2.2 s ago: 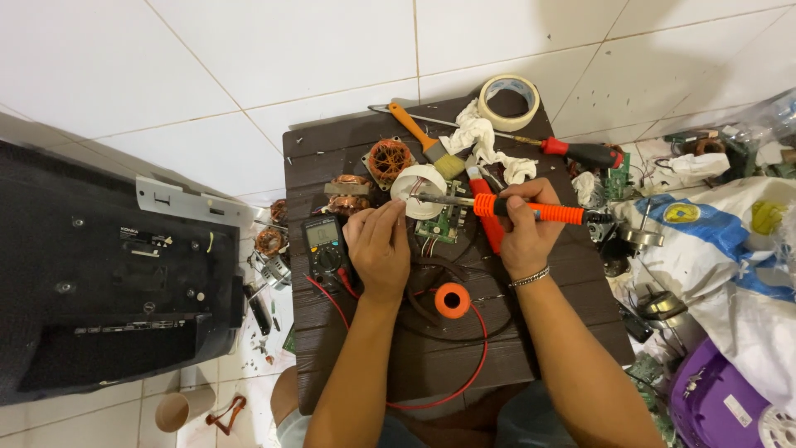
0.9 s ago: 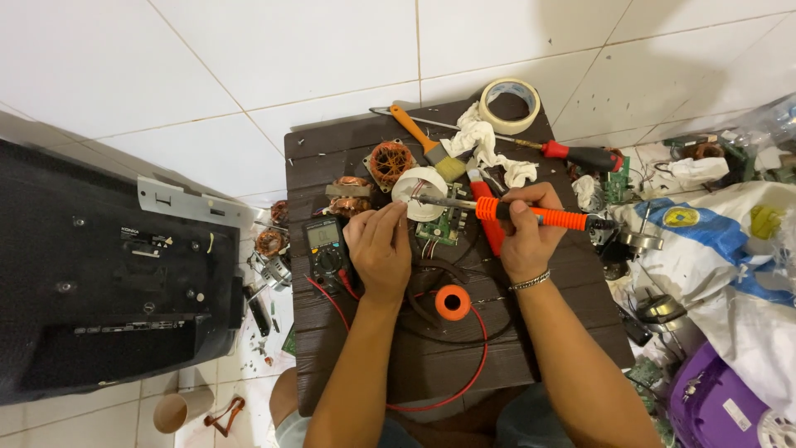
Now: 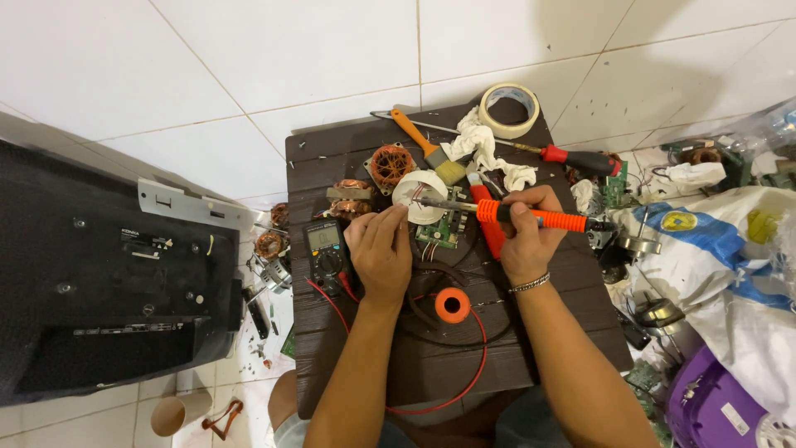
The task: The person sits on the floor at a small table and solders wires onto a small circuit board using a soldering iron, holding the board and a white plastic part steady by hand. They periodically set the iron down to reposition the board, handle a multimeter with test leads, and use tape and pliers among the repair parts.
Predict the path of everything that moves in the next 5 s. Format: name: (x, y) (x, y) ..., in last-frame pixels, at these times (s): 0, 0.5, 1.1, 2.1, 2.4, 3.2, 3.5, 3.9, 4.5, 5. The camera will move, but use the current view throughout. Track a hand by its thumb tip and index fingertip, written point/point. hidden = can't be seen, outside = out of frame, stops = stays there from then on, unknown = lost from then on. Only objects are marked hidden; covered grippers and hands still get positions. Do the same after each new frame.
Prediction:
orange soldering iron: (522, 215) (522, 216) (527, 215) outside (644, 283) (580, 287) (594, 299) (571, 285) (560, 262) (567, 271)
left hand: (401, 213)/(405, 208) (402, 211)/(405, 208) (392, 210)/(388, 201) (399, 215)/(398, 216) (408, 219)/(411, 218) (397, 267)/(400, 263) (394, 311)/(398, 310) (403, 323)/(402, 313) (406, 311)/(403, 302) (408, 312)/(407, 303)
right hand: (515, 202)/(509, 204) (514, 202)/(507, 204) (528, 202)/(518, 203) outside (646, 274)/(637, 276) (586, 297)/(572, 285) (592, 289)/(593, 291) (559, 282)/(565, 290) (550, 260)/(558, 261) (562, 269)/(561, 255)

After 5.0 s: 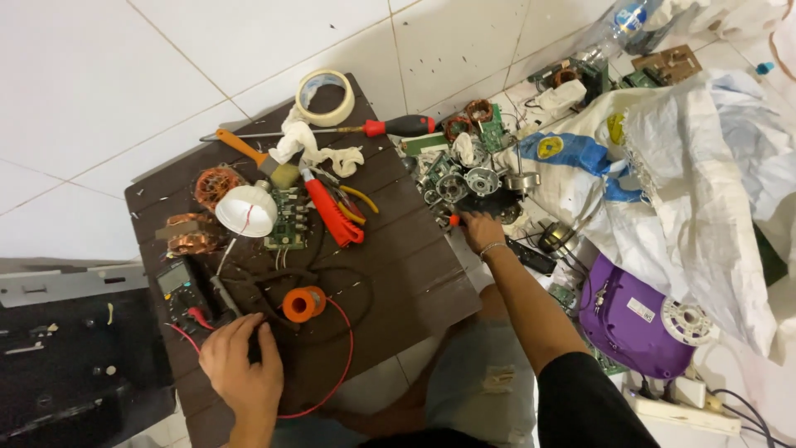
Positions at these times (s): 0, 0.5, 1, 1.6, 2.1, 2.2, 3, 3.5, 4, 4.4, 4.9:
orange soldering iron: (465, 224) (466, 268) stops
roll of masking tape: (325, 98) (325, 98) (325, 98) (325, 98) (325, 98) (325, 98) (322, 96) (253, 133) (219, 159) (209, 163) (204, 169)
left hand: (260, 322)/(259, 314) (218, 338)/(220, 328) (198, 381)/(206, 366) (206, 368)/(214, 359) (213, 358)/(219, 356) (220, 356)/(223, 355) (227, 356)/(234, 348) (204, 387)/(210, 376) (224, 194)/(225, 184) (210, 199)/(207, 186) (205, 197)/(201, 185)
right hand: (461, 224)/(458, 210) (452, 159)/(449, 152) (263, 188)/(266, 173) (308, 158)/(303, 151) (373, 130)/(367, 132) (374, 130)/(368, 131) (327, 119)/(329, 113) (254, 164)/(258, 158) (233, 187)/(225, 134) (248, 172)/(236, 153) (244, 172)/(247, 168)

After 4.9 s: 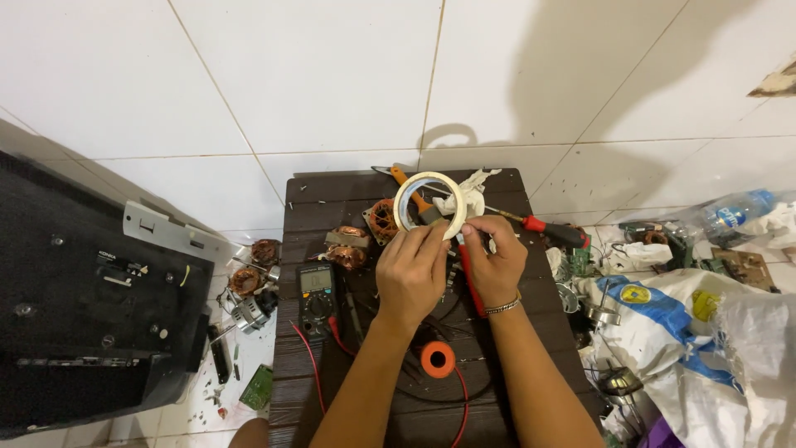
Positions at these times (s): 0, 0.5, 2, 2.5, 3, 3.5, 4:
roll of masking tape: (429, 207) (429, 207) (419, 215) (418, 217) (413, 224) (417, 223) (483, 233)
left hand: (449, 236)/(447, 224) (451, 236)/(446, 222) (457, 234)/(440, 231) (455, 233)/(443, 227) (441, 243)/(433, 223) (455, 238)/(439, 237) (505, 263)/(498, 261)
right hand: (464, 224)/(467, 221) (463, 232)/(481, 215) (461, 231)/(465, 226) (451, 230)/(464, 207) (453, 227)/(456, 223) (453, 231)/(461, 235) (540, 199)/(544, 207)

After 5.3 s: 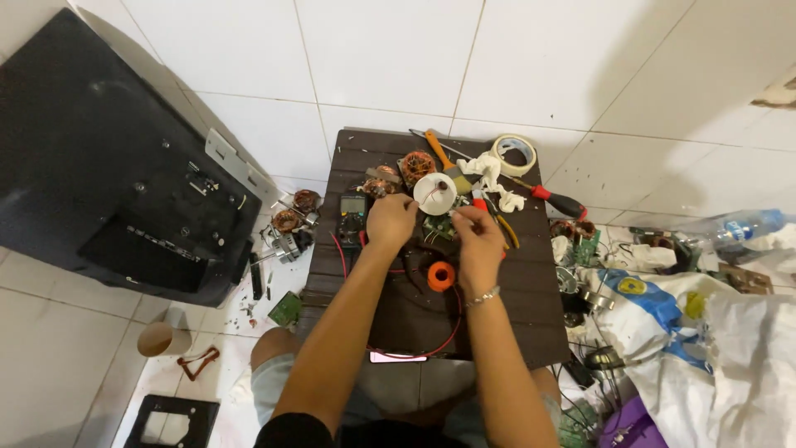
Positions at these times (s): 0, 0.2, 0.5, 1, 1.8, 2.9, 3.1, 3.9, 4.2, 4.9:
small piece of masking tape: (453, 214) (437, 210) (434, 210) (434, 213) (434, 213) hidden hidden hidden hidden hidden
left hand: (416, 203)/(413, 204) (420, 213)/(420, 213) (419, 212)/(423, 212) (420, 211)/(423, 210) (423, 213)/(426, 210) (433, 208)/(430, 212) (431, 210)/(427, 211) (433, 215)/(432, 214) (430, 213)/(430, 211) (424, 215)/(423, 207)
right hand: (453, 214)/(459, 208) (439, 213)/(445, 206) (440, 212)/(459, 205) (440, 213)/(484, 204) (439, 210)/(478, 205) (432, 208)/(478, 200) (434, 208)/(479, 200) (428, 206)/(476, 197) (431, 204)/(477, 192) (433, 204)/(470, 189)

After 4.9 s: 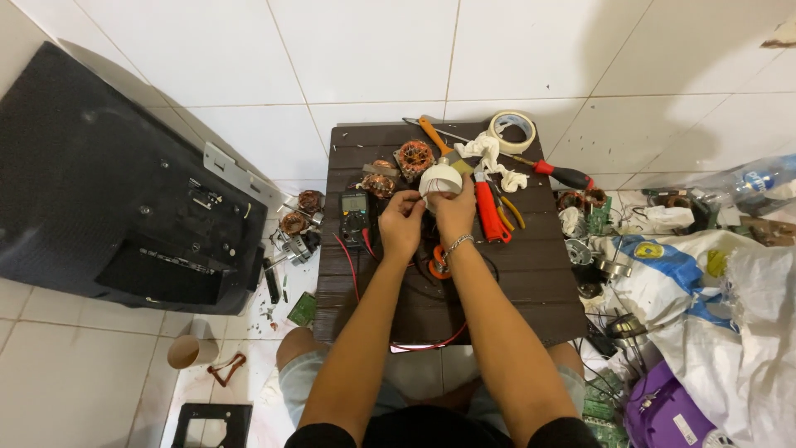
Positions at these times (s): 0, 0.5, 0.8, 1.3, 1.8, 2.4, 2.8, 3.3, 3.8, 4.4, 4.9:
right hand: (428, 193)/(465, 172) (428, 193)/(463, 173) (427, 196)/(462, 175) (432, 197)/(465, 174) (432, 198)/(466, 175) (429, 198)/(465, 176) (430, 198)/(465, 176) (439, 190)/(440, 194) (424, 191)/(426, 197) stops

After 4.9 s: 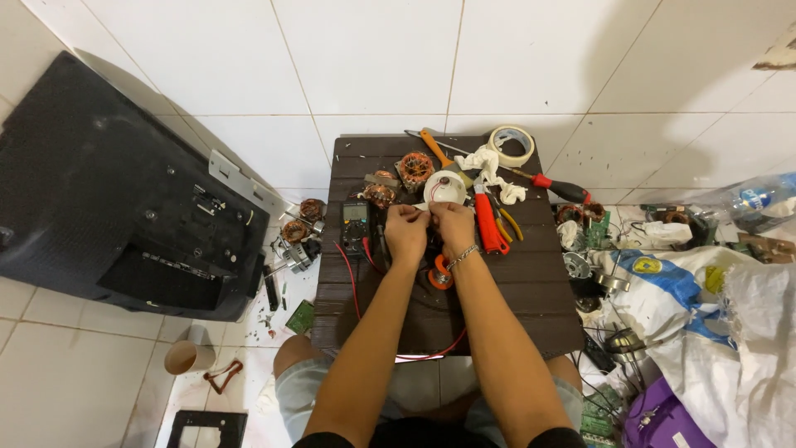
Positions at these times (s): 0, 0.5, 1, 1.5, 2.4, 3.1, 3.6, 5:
left hand: (428, 216)/(414, 212) (422, 215)/(409, 210) (426, 211)/(418, 210) (427, 215)/(422, 208) (422, 214)/(425, 205) (424, 202)/(424, 210) (422, 203)/(420, 206) (423, 194)/(412, 206)

